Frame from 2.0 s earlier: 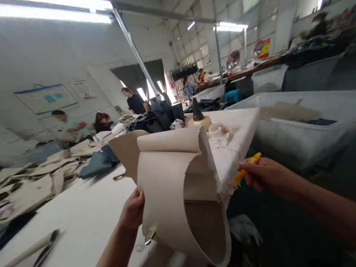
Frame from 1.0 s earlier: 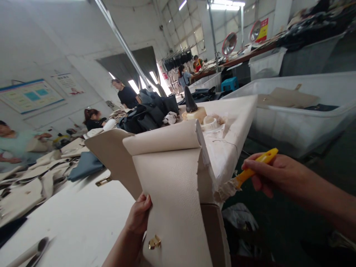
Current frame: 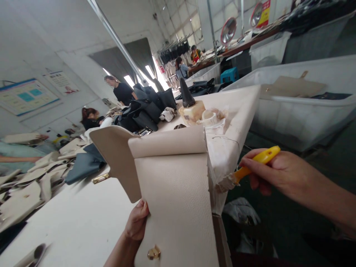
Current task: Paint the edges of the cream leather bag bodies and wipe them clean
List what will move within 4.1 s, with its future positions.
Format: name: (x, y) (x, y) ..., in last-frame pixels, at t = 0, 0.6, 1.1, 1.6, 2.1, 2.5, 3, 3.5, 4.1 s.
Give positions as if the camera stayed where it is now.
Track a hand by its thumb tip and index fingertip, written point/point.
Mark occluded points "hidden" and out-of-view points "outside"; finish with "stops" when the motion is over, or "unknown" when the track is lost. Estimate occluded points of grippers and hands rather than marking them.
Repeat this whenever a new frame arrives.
cream leather bag body: (170, 189) (173, 195) (168, 201) (166, 196) (167, 190) (168, 188) (168, 188) (173, 174) (134, 136)
yellow-handled brush: (246, 170) (250, 178) (324, 223) (282, 237) (284, 247) (277, 237) (283, 251) (291, 241) (338, 216)
left hand: (151, 205)/(155, 200) (150, 199)/(155, 194) (130, 198)/(137, 192) (133, 196)/(146, 189) (140, 188)/(147, 183) (142, 186)/(147, 181) (144, 185)/(150, 181) (151, 136)/(155, 136) (71, 144)/(69, 132)
right hand: (237, 158)/(240, 171) (242, 165)/(249, 183) (324, 213)/(300, 211) (282, 231)/(265, 223) (288, 244)/(267, 232) (287, 236)/(266, 224) (284, 247)/(264, 233) (305, 244)/(276, 224) (355, 210)/(324, 205)

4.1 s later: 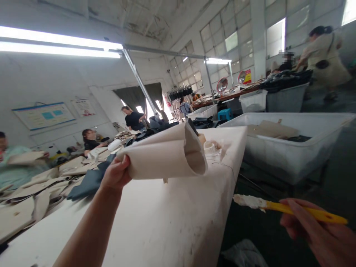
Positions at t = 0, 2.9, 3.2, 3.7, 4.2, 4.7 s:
cream leather bag body: (164, 154) (179, 214) (181, 212) (183, 213) (182, 215) (185, 222)
yellow-handled brush: (286, 209) hidden (255, 179) (243, 182) (232, 175) (242, 191)
left hand: (132, 154)/(132, 147) (147, 212)/(152, 207) (148, 214)/(151, 207) (150, 213)/(152, 208) (150, 214)/(154, 209) (159, 210)/(163, 200)

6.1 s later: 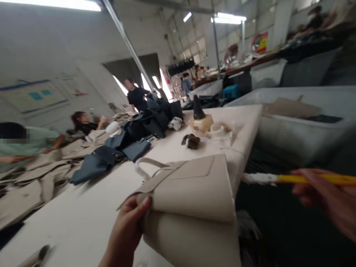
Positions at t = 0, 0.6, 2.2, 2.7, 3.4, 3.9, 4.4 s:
cream leather bag body: (192, 208) (196, 220) (188, 181) (186, 183) (188, 190) (191, 196) (192, 195)
yellow-handled brush: hidden (278, 200) hidden (282, 198) (250, 181) (266, 200) (269, 205)
left hand: (154, 199)/(153, 201) (162, 207)/(160, 204) (156, 181)/(159, 180) (149, 188)/(150, 180) (154, 190)/(156, 185) (157, 196)/(159, 196) (157, 196)/(160, 195)

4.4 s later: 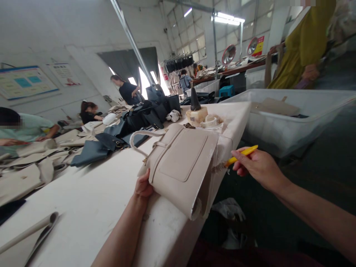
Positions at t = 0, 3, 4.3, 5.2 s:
cream leather bag body: (182, 168) hidden (180, 177) (180, 180)
yellow-handled brush: (236, 158) (283, 180) (229, 159) (233, 175)
right hand: (230, 152)/(231, 159) (290, 172)/(276, 175) (221, 149)/(228, 165) (228, 160)/(232, 173)

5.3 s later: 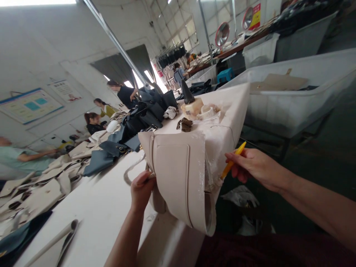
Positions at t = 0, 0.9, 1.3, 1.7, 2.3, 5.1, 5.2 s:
cream leather bag body: (179, 178) (178, 179) (180, 182) (181, 183) (182, 183) (152, 183) (154, 187)
yellow-handled brush: (230, 164) (228, 169) (232, 159) (232, 150) (232, 158) (207, 109) (207, 109)
left hand: (153, 179)/(154, 184) (154, 180)/(155, 182) (154, 179)/(155, 183) (154, 178)/(154, 183) (154, 179)/(154, 184) (136, 184)/(135, 165) (138, 189)/(138, 170)
right hand: (221, 151)/(229, 164) (223, 151)/(228, 163) (229, 148)/(234, 163) (229, 141)/(231, 152) (230, 148)/(234, 162) (216, 112)/(217, 110) (202, 120)/(201, 115)

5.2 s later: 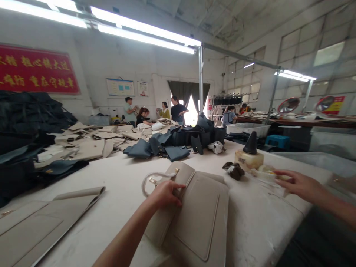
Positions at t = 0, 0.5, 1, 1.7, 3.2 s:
cream leather bag body: (192, 215) (192, 211) (191, 213) (191, 218) (185, 216)
dark stained wiping rag: (234, 171) (232, 171) (216, 175) (225, 170) (254, 203)
left hand: (180, 205)/(184, 185) (181, 212)/(184, 192) (181, 214)/(184, 194) (181, 216)/(183, 196) (180, 266)/(195, 215)
right hand: (275, 182)/(275, 177) (232, 174)/(226, 165) (220, 177)/(215, 174) (232, 174)/(226, 173) (247, 208)/(251, 200)

